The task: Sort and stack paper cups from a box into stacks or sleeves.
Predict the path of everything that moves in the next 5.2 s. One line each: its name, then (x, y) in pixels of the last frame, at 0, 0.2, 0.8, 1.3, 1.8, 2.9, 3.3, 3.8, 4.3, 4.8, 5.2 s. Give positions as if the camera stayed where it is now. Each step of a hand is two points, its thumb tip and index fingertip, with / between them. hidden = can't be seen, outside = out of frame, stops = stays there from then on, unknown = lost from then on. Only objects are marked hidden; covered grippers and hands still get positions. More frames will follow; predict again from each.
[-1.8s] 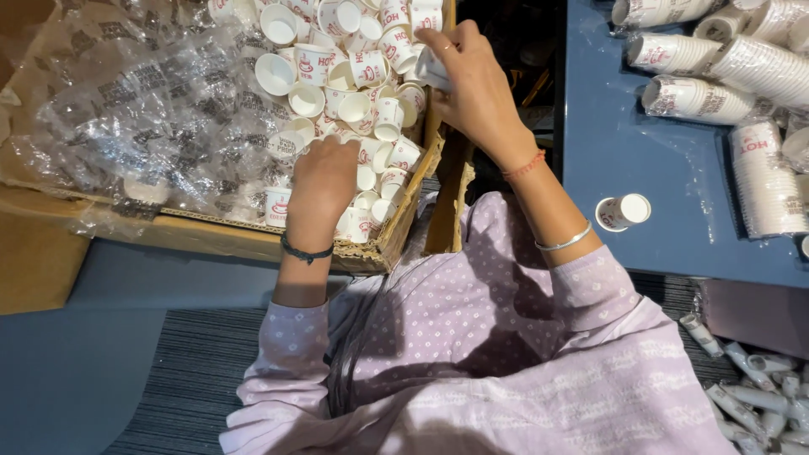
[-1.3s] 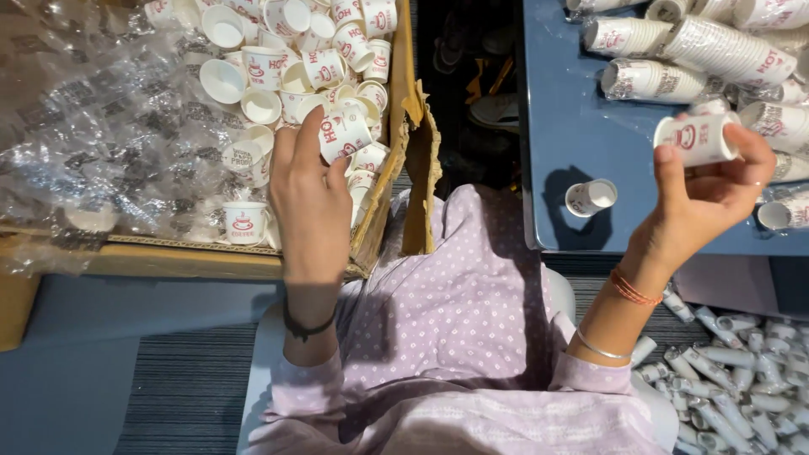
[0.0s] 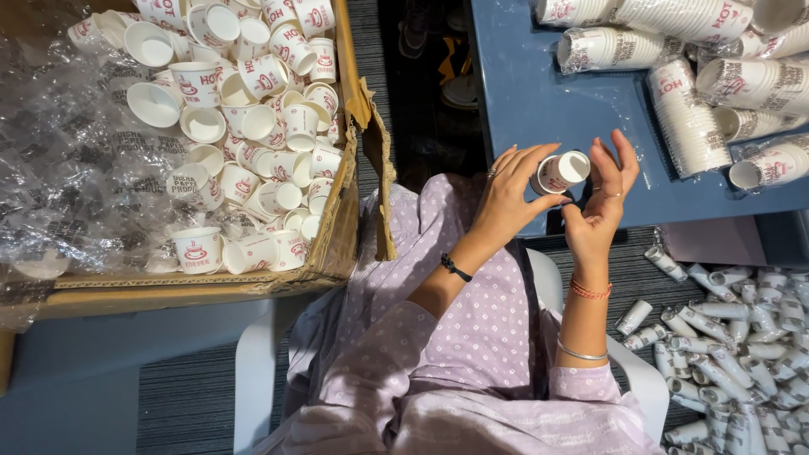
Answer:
white paper cup with red print: (249, 254) (249, 254) (249, 254) (258, 245) (273, 242) (258, 238) (246, 168) (445, 186) (545, 178) (579, 165) (565, 160)
white paper cup with red print: hidden hidden hidden hidden hidden hidden (264, 214) (499, 199) (623, 198) (616, 177) (611, 174)
left hand: (566, 199)/(553, 146) (551, 207)/(529, 148) (549, 205)/(542, 157) (549, 205)/(539, 161) (551, 206)/(541, 164) (550, 209)/(540, 165) (550, 209)/(541, 165) (516, 217)/(507, 182) (547, 201)/(536, 157) (575, 180)/(594, 132) (564, 184)/(564, 129)
right hand: (569, 201)/(596, 152) (577, 201)/(598, 149) (538, 162)/(561, 133) (283, 247)/(259, 225) (294, 254)/(255, 232) (283, 238)/(250, 220) (285, 240)/(243, 195) (448, 209)/(497, 166) (576, 192)/(632, 168) (591, 178)/(621, 166) (588, 176)/(617, 157)

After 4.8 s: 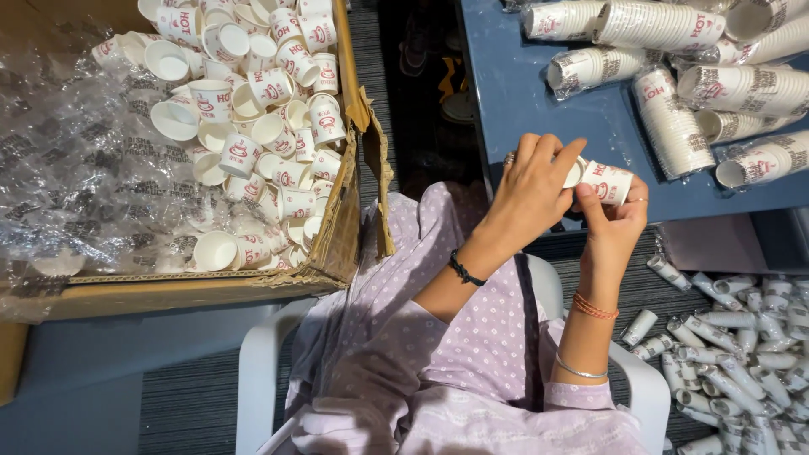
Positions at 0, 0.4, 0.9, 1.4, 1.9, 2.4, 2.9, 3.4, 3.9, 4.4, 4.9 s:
stack of upside-down paper cups: (566, 177) (548, 176) (547, 176) (554, 174) (563, 171) (560, 173) (552, 176) (549, 177) (582, 166) (566, 170) (574, 171)
white paper cup with red print: (607, 183) (602, 181) (571, 166) (562, 166) hidden hidden hidden hidden hidden hidden hidden
white paper cup with red print: (326, 121) (326, 121) (326, 121) (326, 121) (335, 108) (332, 116) (592, 152) (570, 164) hidden hidden hidden
white paper cup with red print: hidden hidden hidden hidden hidden hidden (328, 168) (328, 168) (328, 168) (362, 146) (411, 113)
left hand: (566, 186)/(581, 140) (557, 191)/(554, 138) (551, 193)/(547, 145) (549, 195)/(543, 146) (555, 198)/(547, 155) (554, 201)/(548, 155) (549, 200)/(544, 157) (547, 199)/(543, 151) (552, 189)/(547, 170) (552, 200)/(546, 157) (549, 203)/(540, 160)
right hand: (583, 185)/(612, 173) (579, 183)/(607, 164) (547, 180)/(591, 149) (552, 148)/(590, 127) (307, 143)/(310, 99) (304, 127)/(314, 111) (578, 157)/(593, 149) (568, 161)/(580, 154) (432, 164)/(440, 145) (337, 155)/(316, 118) (419, 132)/(421, 103)

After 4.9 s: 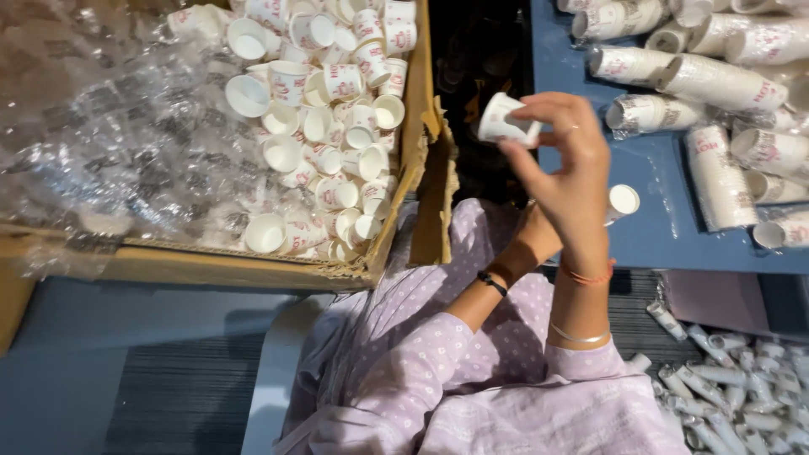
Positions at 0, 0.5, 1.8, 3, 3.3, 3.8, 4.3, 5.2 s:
stack of upside-down paper cups: (617, 203) (597, 208) (617, 203) (600, 203) (600, 196) (606, 197) (599, 200) (597, 198)
white paper cup with red print: (509, 121) (642, 197) hidden hidden hidden hidden hidden hidden
white paper cup with red print: hidden hidden (442, 122) (614, 199) hidden hidden hidden hidden
left hand: (593, 231)/(595, 188) (586, 229)/(593, 166) (598, 230)/(597, 188) (588, 228)/(591, 174) (584, 223)/(593, 169) (561, 265)/(555, 222) (408, 153)/(399, 129) (385, 106)/(352, 93)
right hand: (506, 141)/(519, 113) (627, 212)/(644, 172) (456, 157)/(443, 111) (587, 225)/(639, 179) (577, 213)/(625, 176) (570, 217)/(647, 170) (565, 220)/(645, 174) (645, 221)/(709, 191)

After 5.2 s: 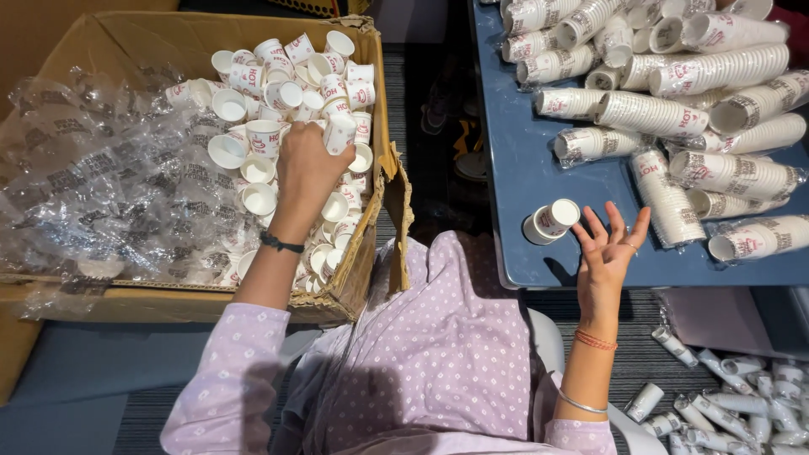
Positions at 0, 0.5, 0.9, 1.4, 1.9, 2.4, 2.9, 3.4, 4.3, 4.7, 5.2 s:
white paper cup with red print: (338, 133) (561, 240) (570, 225) (563, 226) hidden hidden hidden hidden hidden hidden hidden
white paper cup with red print: (315, 134) (315, 134) (315, 134) (315, 134) (315, 134) (327, 136) (546, 209) (574, 218) (571, 219) hidden hidden
left hand: (350, 156)/(320, 148) (562, 257)/(549, 214) (570, 240)/(556, 208) (563, 246)/(546, 210) (408, 207)/(391, 188) (314, 140)/(316, 131) (554, 227)/(547, 185) (577, 233)/(573, 198) (554, 252)/(551, 211) (300, 129)/(287, 104) (298, 160)/(302, 158)
right hand: (590, 238)/(649, 208) (534, 253)/(610, 207) (537, 252)/(597, 210) (534, 247)/(564, 222) (530, 246)/(563, 219) (529, 245)/(565, 216) (531, 242)/(560, 219) (542, 243)/(561, 229) (531, 245)/(566, 214) (521, 240)/(551, 218) (520, 241)/(550, 219)

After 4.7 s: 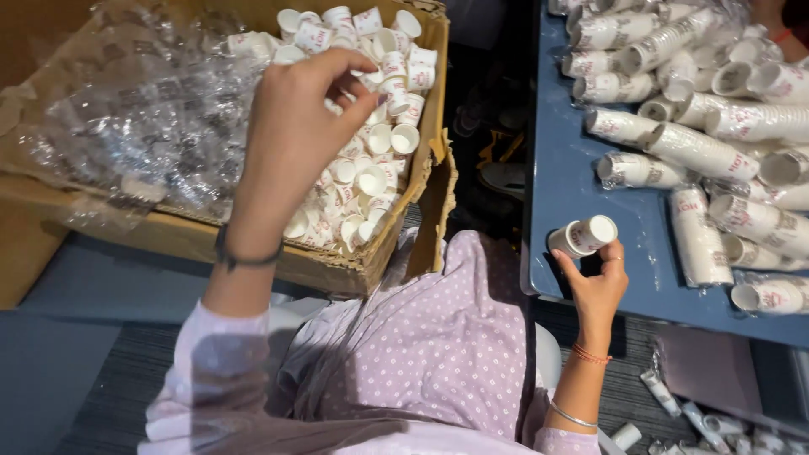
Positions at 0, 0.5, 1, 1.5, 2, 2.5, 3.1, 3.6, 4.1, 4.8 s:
stack of upside-down paper cups: (582, 238) (578, 237) (581, 240) (592, 236) (586, 217) (587, 219) (586, 220) stops
white paper cup with red print: (323, 105) (318, 99) (514, 174) (603, 228) hidden hidden hidden hidden hidden hidden
left hand: (378, 96)/(371, 70) (348, 136)/(352, 134) (543, 182)/(521, 131) (619, 246)/(616, 207) (590, 203)/(592, 199) (585, 200)/(587, 198) (588, 203)/(589, 201) (586, 206)/(589, 203) (589, 210)/(589, 205) (592, 214)/(591, 207)
right hand: (556, 251)/(590, 234) (554, 252)/(589, 235) (557, 254)/(584, 242) (564, 255)/(590, 245) (562, 264)/(605, 245) (584, 260)/(592, 261) (583, 260)/(590, 257) (581, 260)/(589, 251) (579, 260)/(589, 246) (580, 261)/(592, 244)

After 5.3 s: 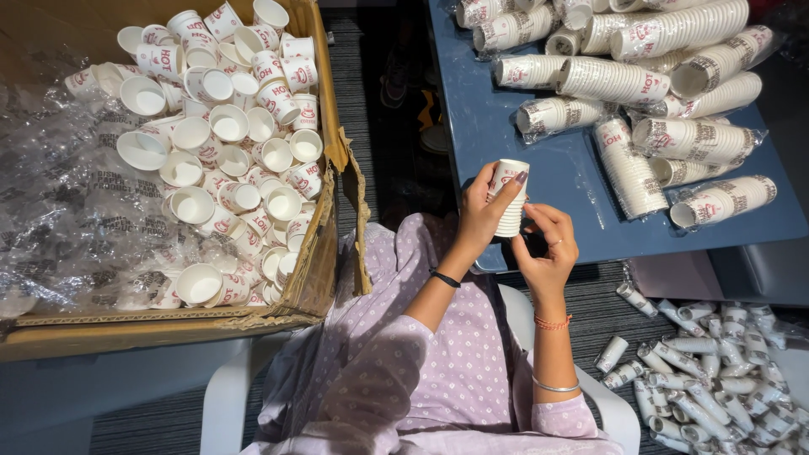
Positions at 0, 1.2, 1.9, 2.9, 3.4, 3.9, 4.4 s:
white paper cup with red print: hidden hidden hidden (556, 173) (514, 188) stops
few nested white paper cups: hidden hidden hidden hidden (304, 211) (309, 139) (373, 188)
left hand: (519, 179)/(517, 169) (525, 202)/(502, 150) (416, 415)/(414, 388) (309, 218)/(309, 217) (310, 233)/(295, 218) (292, 150)/(305, 149) (355, 211)/(371, 199)
right hand: (516, 229)/(527, 208) (547, 230)/(588, 204) (284, 233)/(282, 209) (538, 176)/(579, 156) (535, 181)/(571, 154) (436, 207)/(444, 195) (383, 212)/(393, 181)

